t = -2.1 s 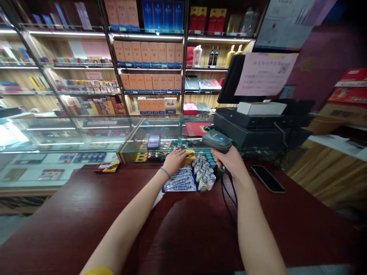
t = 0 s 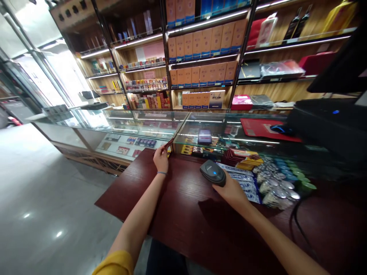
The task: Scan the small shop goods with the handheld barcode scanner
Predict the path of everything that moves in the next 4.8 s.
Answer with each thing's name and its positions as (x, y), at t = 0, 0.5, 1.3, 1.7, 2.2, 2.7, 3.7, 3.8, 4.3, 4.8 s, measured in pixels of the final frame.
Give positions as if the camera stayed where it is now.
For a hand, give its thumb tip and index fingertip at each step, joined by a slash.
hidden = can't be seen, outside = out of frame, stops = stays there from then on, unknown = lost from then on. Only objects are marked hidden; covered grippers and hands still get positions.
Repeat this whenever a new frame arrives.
dark gray handheld barcode scanner: (213, 173) (216, 174) (226, 165) (268, 152) (334, 152) (342, 151) (221, 168) (216, 172) (214, 174) (216, 171)
red and yellow snack packet: (168, 144) (164, 153) (166, 152) (163, 151) stops
red and yellow snack packet: (245, 155) (245, 155) (245, 155) (245, 155) (245, 155) (255, 156) (187, 156) (186, 156) (186, 156) (181, 153)
left hand: (167, 149)/(167, 147) (163, 156)/(166, 155) (168, 157)/(169, 150) (201, 154)/(204, 146) (250, 162)/(257, 155) (252, 162)/(259, 159) (188, 157)/(184, 157) (187, 157)/(184, 157) (187, 157)/(183, 157) (180, 154)/(177, 155)
right hand: (213, 184)/(214, 172) (214, 182)/(216, 170) (224, 174)/(224, 163) (258, 161)/(262, 161) (315, 161)/(334, 173) (320, 159)/(334, 168) (220, 178)/(221, 167) (217, 182)/(218, 168) (216, 185)/(217, 173) (218, 182)/(218, 169)

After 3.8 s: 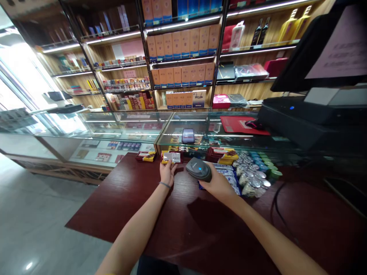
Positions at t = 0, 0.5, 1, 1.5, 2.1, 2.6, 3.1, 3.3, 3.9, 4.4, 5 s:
dark gray handheld barcode scanner: (199, 170) (198, 172) (199, 169) (201, 169) (202, 169) (203, 168) (221, 154) (242, 148) (291, 140) (290, 139) (248, 145)
red and yellow snack packet: (171, 157) (170, 157) (165, 154) (146, 153) (149, 154) (149, 154) (144, 152) stops
red and yellow snack packet: (224, 151) (224, 151) (224, 151) (224, 151) (224, 151) (224, 151) (224, 151) (224, 151) (224, 151) (228, 153) (174, 157)
left hand: (171, 158)/(168, 159) (171, 158)/(168, 159) (163, 156)/(161, 157) (141, 158)/(144, 154) (148, 160)/(151, 156) (149, 161)/(151, 155) (156, 158)/(156, 149) (173, 154)/(173, 144) (229, 159)/(236, 151) (226, 159)/(232, 156) (174, 158)/(170, 158)
right hand: (201, 180)/(201, 166) (200, 183)/(200, 171) (201, 180)/(201, 168) (201, 179)/(202, 168) (202, 178)/(203, 167) (202, 177)/(204, 167) (217, 164)/(219, 156) (235, 156)/(237, 152) (277, 150)/(289, 156) (276, 149)/(287, 155) (239, 156)/(244, 155)

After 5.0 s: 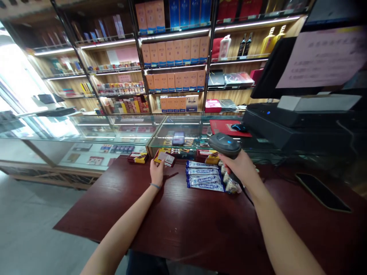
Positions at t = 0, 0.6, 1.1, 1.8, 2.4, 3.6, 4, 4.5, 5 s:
dark gray handheld barcode scanner: (225, 145) (183, 173) (184, 172) (186, 170) (187, 171) (212, 151) (239, 144) (268, 141) (263, 141)
red and yellow snack packet: (165, 158) (157, 159) (157, 159) (137, 150) (139, 155) stops
left hand: (164, 159)/(161, 159) (156, 160)/(153, 160) (156, 160)/(153, 160) (136, 155)/(134, 153) (139, 162)/(143, 160) (156, 158)/(158, 149) (192, 156)/(192, 147) (214, 160)/(220, 152) (213, 160)/(217, 157)
right hand: (217, 154)/(222, 154) (184, 183)/(184, 170) (186, 183)/(186, 170) (186, 180)/(188, 167) (186, 179)/(188, 167) (208, 161)/(209, 156) (231, 154)/(236, 154) (257, 150)/(265, 157) (253, 150)/(262, 156)

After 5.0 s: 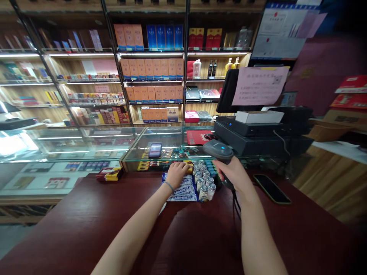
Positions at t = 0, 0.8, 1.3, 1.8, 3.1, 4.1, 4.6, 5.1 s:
dark gray handheld barcode scanner: (218, 152) (179, 173) (158, 184) (158, 187) (161, 182) (163, 180) (181, 162) (208, 155)
red and yellow snack packet: (187, 163) (142, 171) (135, 174) (135, 174) (110, 172) (112, 170) (109, 170) (109, 170)
left hand: (186, 171)/(189, 168) (137, 172)/(133, 171) (131, 176)/(128, 177) (131, 175)/(128, 178) (107, 178)/(112, 174) (113, 178)/(118, 171) (127, 173)/(128, 163) (171, 168)/(173, 159)

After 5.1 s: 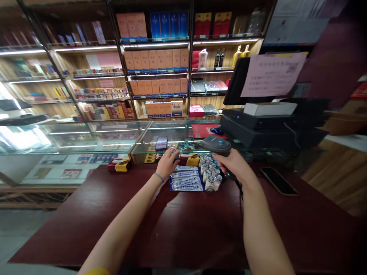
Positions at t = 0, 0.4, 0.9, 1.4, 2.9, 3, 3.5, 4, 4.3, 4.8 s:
dark gray handheld barcode scanner: (217, 146) (228, 145) (224, 145) (211, 144) (170, 171) (170, 171) (170, 169) (167, 174) stops
red and yellow snack packet: (190, 157) (190, 157) (193, 158) (161, 158) (144, 163) (141, 162) (118, 158) (120, 161) stops
left hand: (178, 160)/(180, 151) (192, 163)/(196, 154) (191, 163)/(195, 161) (162, 162)/(160, 159) (142, 166)/(140, 169) (139, 165)/(137, 169) (113, 162)/(114, 161) (118, 167)/(121, 167) (120, 168)/(123, 165) (121, 170)/(124, 163)
right hand: (211, 155)/(220, 160) (220, 153)/(229, 160) (218, 153)/(226, 158) (205, 153)/(210, 157) (170, 181)/(169, 169) (171, 180)/(170, 169) (169, 179)/(169, 172) (165, 183)/(166, 172) stops

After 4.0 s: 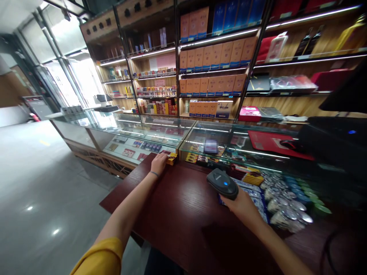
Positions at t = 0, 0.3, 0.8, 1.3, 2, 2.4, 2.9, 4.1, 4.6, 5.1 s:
dark gray handheld barcode scanner: (222, 184) (224, 184) (225, 183) (264, 170) (350, 178) (354, 178) (338, 173) (216, 187) (216, 185) (217, 183)
red and yellow snack packet: (249, 174) (249, 174) (249, 174) (249, 174) (249, 174) (254, 173) (248, 170) (190, 163) (191, 163) (173, 152)
left hand: (168, 159)/(170, 160) (169, 161)/(171, 159) (169, 162)/(172, 157) (193, 164)/(193, 154) (260, 185)/(262, 173) (254, 181)/(262, 178) (242, 174)/(248, 170) (188, 165)/(184, 167) (188, 164)/(184, 167) (172, 155)/(171, 153)
right hand: (221, 194)/(220, 180) (221, 194)/(221, 182) (223, 192)/(221, 183) (257, 181)/(258, 178) (332, 189)/(352, 198) (335, 189)/(355, 199) (321, 184)/(335, 190) (218, 198)/(217, 185) (218, 197)/(218, 184) (217, 193)/(216, 179)

